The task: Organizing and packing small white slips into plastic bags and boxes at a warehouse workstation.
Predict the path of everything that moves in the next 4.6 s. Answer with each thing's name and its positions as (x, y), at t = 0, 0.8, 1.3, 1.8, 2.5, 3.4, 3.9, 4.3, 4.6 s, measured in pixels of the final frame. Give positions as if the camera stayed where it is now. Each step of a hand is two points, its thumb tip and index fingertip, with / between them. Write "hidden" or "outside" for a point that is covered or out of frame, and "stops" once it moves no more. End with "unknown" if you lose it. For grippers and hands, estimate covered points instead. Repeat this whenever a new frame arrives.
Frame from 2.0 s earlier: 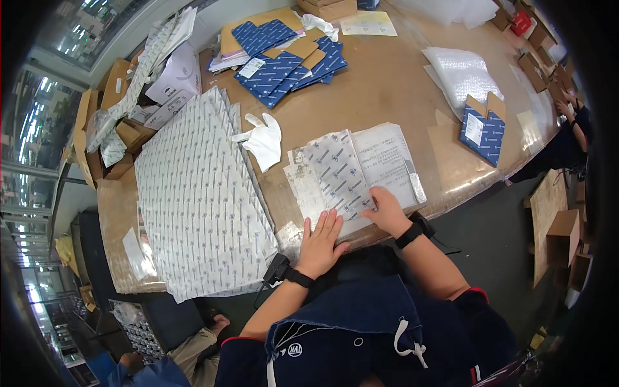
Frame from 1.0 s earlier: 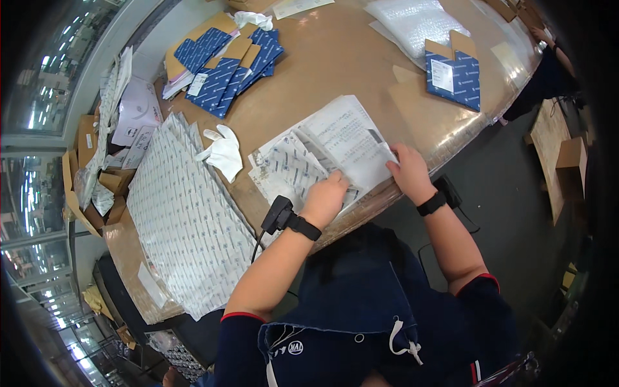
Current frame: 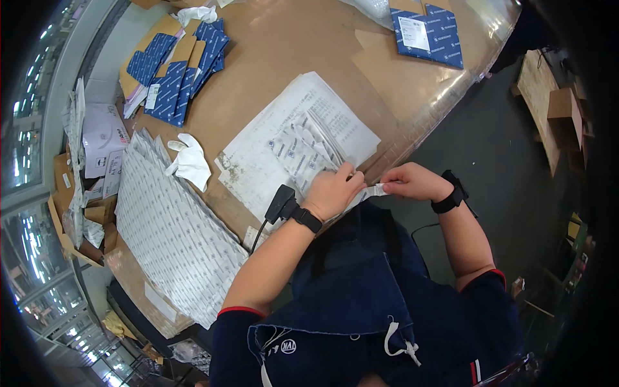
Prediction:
stack of patterned white paper slips: (311, 155) (314, 156) (315, 156) (319, 171) (319, 161) (327, 164) (324, 161) (329, 162) (330, 161)
knife with white wrapped handle: (376, 191) (369, 200) (338, 221) (386, 185) (382, 137) stops
left hand: (361, 188)/(358, 181) (362, 186)/(356, 182) (360, 187)/(358, 180) (310, 169)/(305, 160) (325, 206)/(326, 182) (284, 174)/(273, 160) (277, 175)/(269, 160) (291, 190)/(278, 171) (286, 184)/(274, 169)
right hand: (386, 189)/(386, 190) (375, 203)/(373, 206) (346, 225)/(348, 228) (399, 185)/(394, 186) (359, 192)/(367, 178) (379, 162)/(383, 140) (365, 152)/(359, 139) (362, 160)/(354, 147) (363, 163)/(356, 152)

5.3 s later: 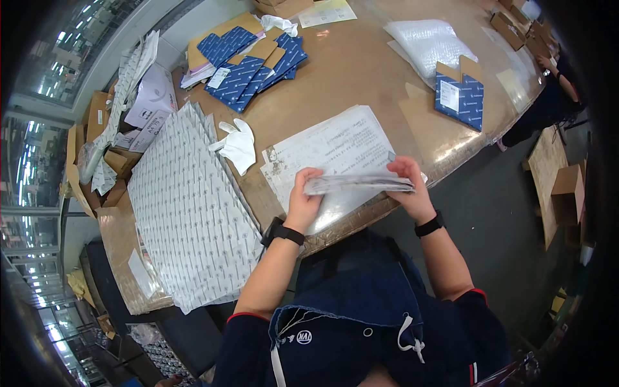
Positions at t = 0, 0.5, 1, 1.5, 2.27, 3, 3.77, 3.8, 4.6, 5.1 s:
stack of patterned white paper slips: (358, 183) (361, 184) (360, 181) (355, 191) (344, 177) (345, 179) (351, 181) (352, 181) (363, 198) (364, 196)
knife with white wrapped handle: (409, 169) (409, 169) (409, 169) (409, 169) (409, 169) (409, 169) (409, 169) (409, 169) (396, 180) (394, 195)
left hand: (322, 189)/(319, 178) (326, 189)/(319, 180) (310, 176)/(309, 174) (345, 222)/(349, 211) (338, 193)/(321, 184) (361, 227)/(354, 197) (339, 179)/(342, 161) (338, 180)/(341, 164) (351, 197)/(354, 188) (354, 192)/(357, 173)
right hand: (388, 189)/(394, 164) (389, 190)/(388, 180) (389, 202)/(382, 201) (368, 238)/(363, 222) (360, 174)/(370, 178) (361, 193)/(370, 176) (368, 191)/(368, 180) (369, 191)/(367, 179) (400, 185)/(397, 182) (396, 196)/(395, 195)

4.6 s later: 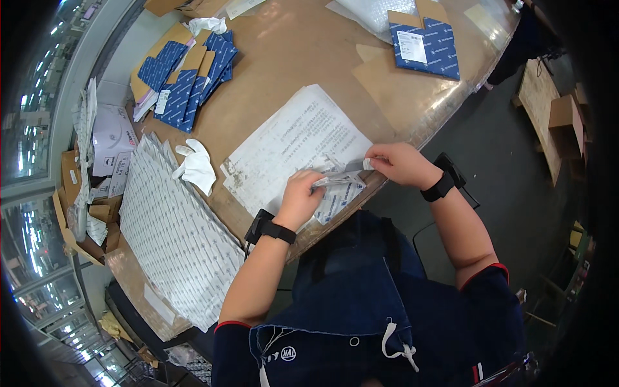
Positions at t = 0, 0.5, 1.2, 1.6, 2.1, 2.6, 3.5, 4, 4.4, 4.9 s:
stack of patterned white paper slips: (337, 189) (336, 187) (343, 203) (344, 203) (345, 203) (346, 203) (346, 204) (342, 203) (269, 174) (313, 185)
knife with white wrapped handle: (366, 164) (368, 180) (376, 203) (375, 206) (376, 208) (373, 211) (343, 236) (347, 247) (385, 131) (380, 132)
left hand: (323, 190)/(324, 180) (324, 185)/(321, 164) (344, 207)/(345, 185) unknown
right hand: (374, 165)/(371, 162) (372, 179)/(373, 176) (379, 206)/(381, 205) (380, 209)/(379, 207) (379, 212)/(377, 211) (373, 216)/(373, 216) (342, 242)/(344, 242) (357, 246)/(359, 247) (392, 143)/(386, 128) (344, 178)/(351, 157)

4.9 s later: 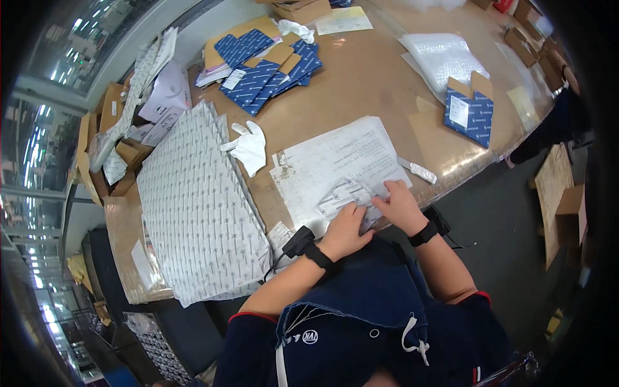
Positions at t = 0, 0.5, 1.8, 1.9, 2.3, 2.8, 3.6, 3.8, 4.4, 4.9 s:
stack of patterned white paper slips: (348, 200) (364, 203) (299, 164) (300, 167) (301, 166) (300, 173) stops
cardboard box holding tools: hidden outside outside outside outside (360, 5) (367, 52) (367, 60) stops
red-handled pliers: hidden hidden outside outside outside outside outside (362, 36) (365, 41) (365, 60)
left hand: (369, 232)/(367, 210) (363, 218)/(341, 190) (300, 178)/(297, 174) (299, 181)/(297, 178) (300, 173)/(296, 179) (298, 187)/(295, 186) (296, 182)/(295, 183) stops
right hand: (376, 202)/(386, 187) (373, 214)/(377, 199) outside outside (314, 6)/(312, 1) (395, 31)/(395, 26) (395, 72)/(387, 58) (378, 78)/(365, 56) (375, 52)/(369, 50) (378, 60)/(368, 48)

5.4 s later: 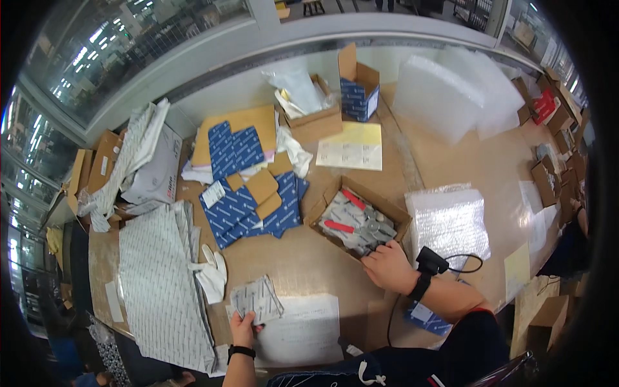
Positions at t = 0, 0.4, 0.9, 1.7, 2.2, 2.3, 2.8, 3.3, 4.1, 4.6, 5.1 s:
stack of patterned white paper slips: (256, 300) (256, 301) (258, 300) (259, 295) (256, 295) (262, 303) (358, 342) (361, 329) (352, 341) (353, 341) (340, 363)
cardboard box holding tools: (357, 220) (404, 162) (408, 132) stops
cardboard box of clear plastic bags: (308, 100) (308, 100) (308, 100) (357, 222) (373, 253) (363, 259) (360, 259) (359, 269) (354, 293) (355, 282) (441, 223)
cardboard box of paper slips: (314, 124) (314, 124) (314, 124) (363, 251) (372, 287) (363, 288) (361, 288) (360, 291) (354, 304) (354, 305) (354, 297)
left hand: (251, 312)/(250, 309) (252, 312)/(252, 311) (255, 313)/(254, 311) (254, 309)/(253, 305) (253, 308)/(253, 303) (260, 317)/(259, 309) (336, 337)/(344, 335) (342, 328)/(347, 324) (327, 341)/(337, 336) (328, 342)/(334, 338) (303, 365)/(316, 359)
right hand: (368, 273)/(367, 262) (408, 193)/(415, 193) (322, 120)/(314, 106) (384, 266)/(380, 260) (392, 298)/(387, 295) (380, 303)/(375, 301) (379, 299)/(379, 300) (385, 306)/(380, 305) (388, 306)/(390, 297) (389, 275)/(392, 271) (473, 232)/(472, 229)

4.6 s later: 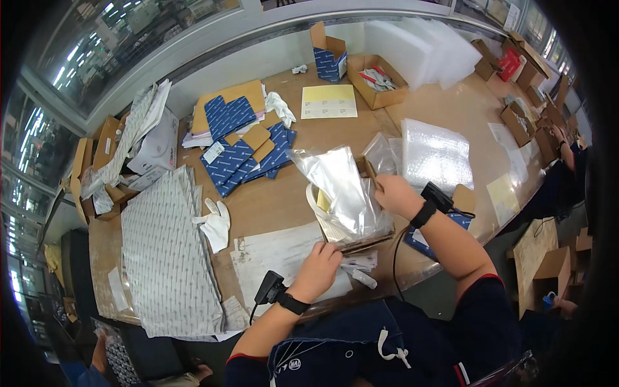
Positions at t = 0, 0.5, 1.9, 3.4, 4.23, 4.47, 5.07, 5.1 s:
stack of patterned white paper slips: (358, 260) (349, 275) (263, 265) (320, 237) (346, 215) stops
cardboard box of clear plastic bags: (348, 198) (406, 120) (297, 78) (288, 79) stops
cardboard box of paper slips: (352, 221) (349, 203) (349, 203) (349, 203) (353, 205) (347, 202) (270, 198) (268, 198)
left hand: (334, 265)/(339, 258) (313, 284)/(325, 271) (262, 284)/(256, 275) (312, 258)/(310, 245) (343, 259)/(342, 247) (338, 257)/(336, 253) (212, 259)/(196, 242) (194, 257)/(179, 242)
right hand: (378, 190)/(381, 189) (440, 135)/(439, 134) (317, 75)/(321, 71) (360, 228)/(352, 214) (378, 207)/(384, 179) (383, 226)/(383, 212) (307, 216)/(312, 216) (304, 219)/(309, 218)

